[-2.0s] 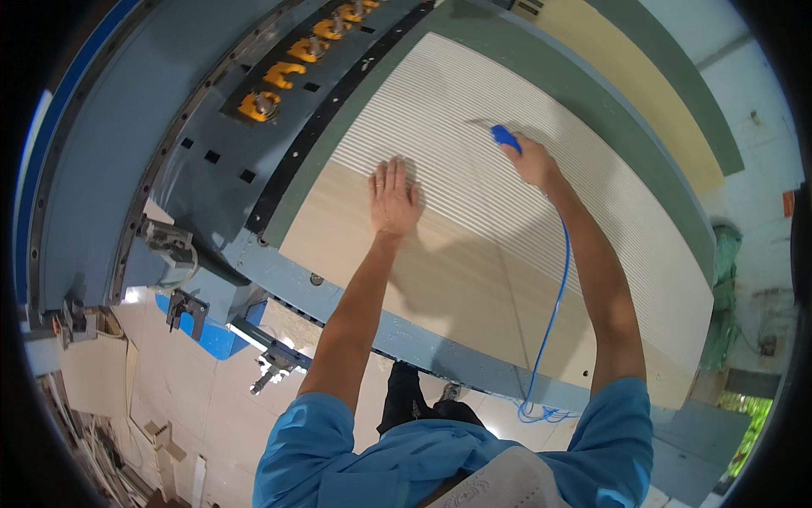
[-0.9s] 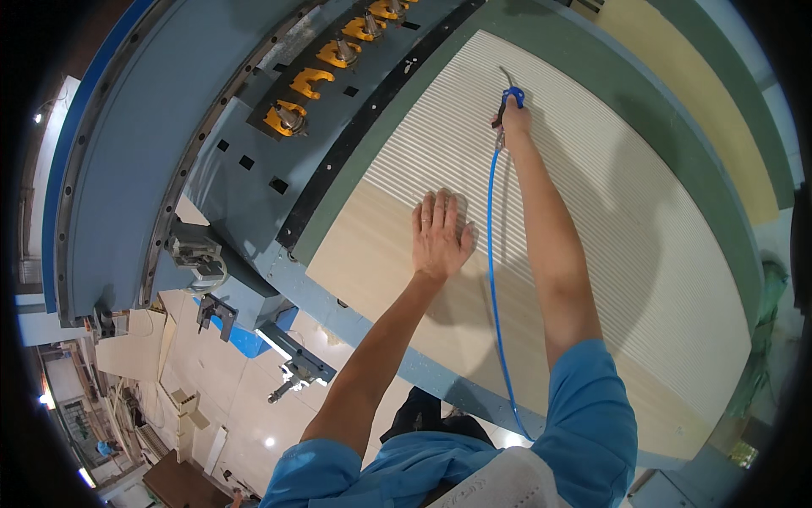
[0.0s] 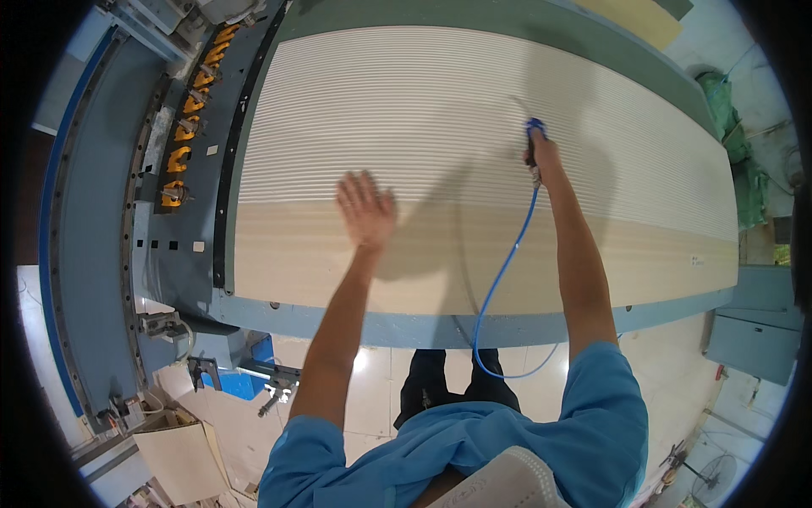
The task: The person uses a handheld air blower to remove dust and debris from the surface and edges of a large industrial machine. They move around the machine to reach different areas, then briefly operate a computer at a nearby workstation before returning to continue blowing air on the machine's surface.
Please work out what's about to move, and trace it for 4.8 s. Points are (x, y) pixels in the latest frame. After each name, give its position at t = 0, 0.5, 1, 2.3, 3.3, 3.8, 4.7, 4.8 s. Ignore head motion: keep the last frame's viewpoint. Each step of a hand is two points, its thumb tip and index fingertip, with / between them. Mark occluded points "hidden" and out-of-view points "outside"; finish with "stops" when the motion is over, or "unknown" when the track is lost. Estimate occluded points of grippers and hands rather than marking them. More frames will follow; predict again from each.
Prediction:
blue air blow gun with hose: (534, 137) (618, 250) (602, 346) (689, 238) (621, 118) (646, 147) (711, 216) (703, 215)
left hand: (385, 192)/(360, 173) (444, 263)/(439, 235) (505, 286)/(500, 258) (628, 214)/(624, 191) (634, 216)/(630, 193) (625, 212)/(621, 190) (672, 192)/(669, 174) (672, 192)/(669, 174)
right hand: (525, 126)/(520, 148) (617, 248)/(617, 261) (603, 341)/(600, 352) (689, 235)/(679, 243) (625, 112)/(617, 124) (648, 149)/(644, 163) (710, 217)/(706, 223) (706, 218)/(702, 224)

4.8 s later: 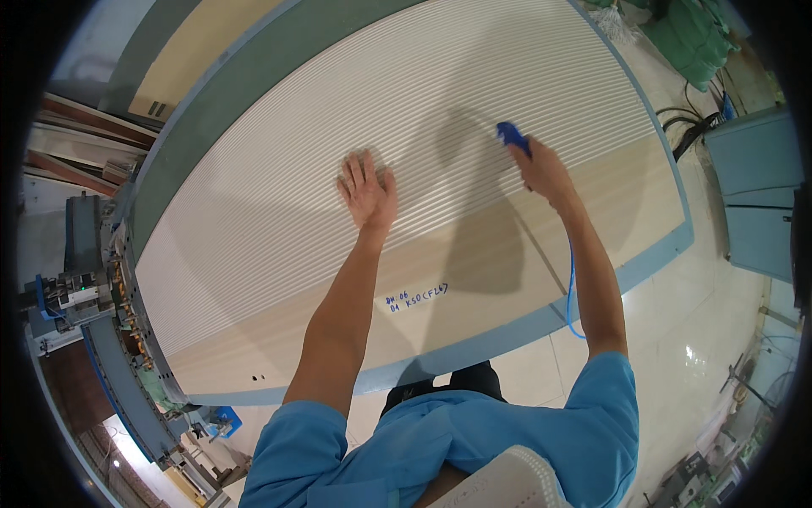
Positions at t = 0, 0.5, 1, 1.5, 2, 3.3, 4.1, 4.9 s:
blue air blow gun with hose: (515, 140) (503, 102) (462, 43) (633, 129) (639, 135) (576, 48) (401, 204) (224, 272)
left hand: (388, 171)/(365, 151) (389, 172)/(367, 153) (387, 175)/(364, 155) (383, 173)/(360, 152) (380, 172)/(359, 152) (387, 176)/(363, 157) (311, 257)/(294, 242) (206, 329)/(198, 325)
right hand: (520, 143)/(530, 152) (511, 95)/(513, 121) (462, 36)/(463, 59) (630, 114)/(617, 126) (638, 128)/(632, 144) (573, 43)/(572, 64) (395, 198)/(414, 220) (219, 267)/(235, 278)

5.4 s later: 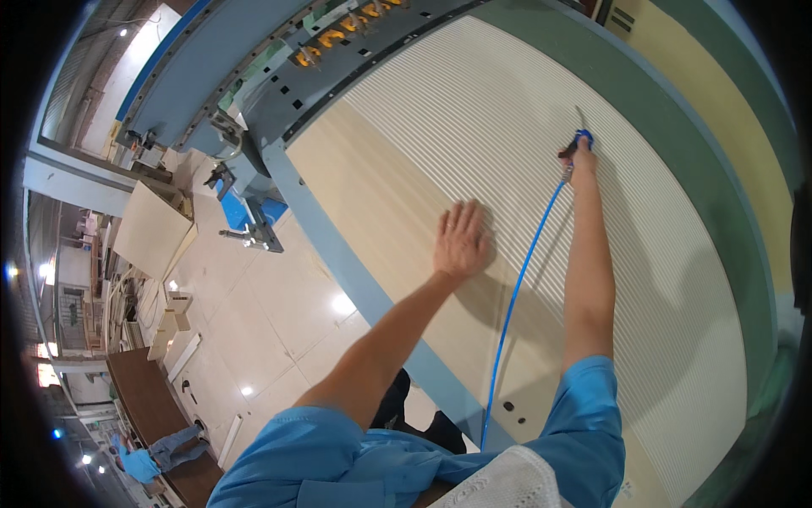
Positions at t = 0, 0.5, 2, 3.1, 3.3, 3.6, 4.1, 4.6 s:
blue air blow gun with hose: (579, 144) (495, 128) outside hidden hidden hidden hidden hidden
left hand: (487, 235)/(479, 207) (500, 246)/(497, 214) outside outside outside outside outside outside
right hand: (582, 136)/(568, 145) (489, 118)/(491, 139) outside outside outside outside outside outside

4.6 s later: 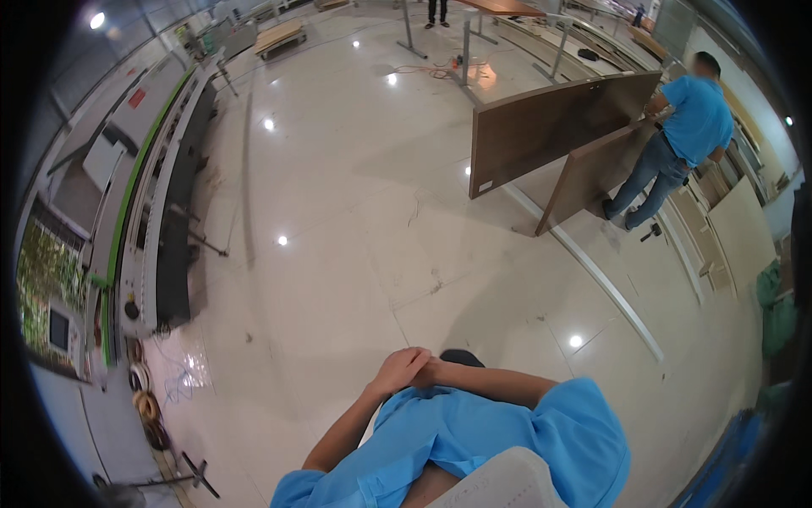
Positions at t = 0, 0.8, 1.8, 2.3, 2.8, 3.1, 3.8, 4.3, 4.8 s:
left hand: (425, 353)/(428, 357) (301, 251)/(305, 255) (291, 141)/(292, 145) (301, 101)/(302, 104) (308, 74)/(309, 78) (311, 72)/(311, 74) (333, 37)/(333, 40) (332, 43)/(332, 45) (362, 23)/(361, 23)
right hand: (410, 382)/(405, 373) (394, 160)/(401, 164) (376, 105)/(377, 111) (363, 95)/(363, 98) (366, 84)/(368, 86) (368, 47)/(368, 51) (357, 63)/(359, 65) outside (375, 20)/(377, 24)

